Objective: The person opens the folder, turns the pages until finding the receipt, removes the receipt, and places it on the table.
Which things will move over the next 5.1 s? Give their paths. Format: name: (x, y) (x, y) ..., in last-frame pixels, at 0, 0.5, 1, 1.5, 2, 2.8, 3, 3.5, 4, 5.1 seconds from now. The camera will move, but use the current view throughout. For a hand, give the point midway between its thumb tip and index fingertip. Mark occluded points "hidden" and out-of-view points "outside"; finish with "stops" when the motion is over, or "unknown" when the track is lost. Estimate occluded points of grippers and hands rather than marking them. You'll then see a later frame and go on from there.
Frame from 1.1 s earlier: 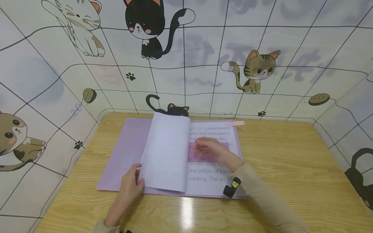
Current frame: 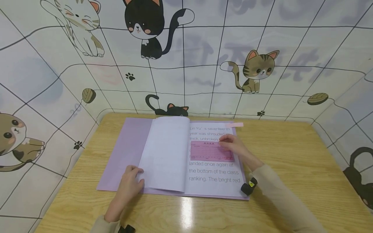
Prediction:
pink receipt: (212, 151) (213, 151) (212, 152) (211, 153) (213, 156) (222, 154) (225, 153) (230, 153) (234, 153) (249, 151)
right hand: (222, 142) (229, 139) (228, 144) (227, 146) (228, 147) (238, 142) (240, 142) (246, 143) (250, 143) (265, 143)

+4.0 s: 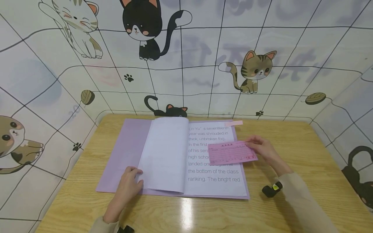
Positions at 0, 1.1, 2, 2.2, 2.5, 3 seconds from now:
pink receipt: (233, 153) (247, 151) (265, 157) (269, 159) (269, 160) hidden
right hand: (248, 143) (264, 143) unknown

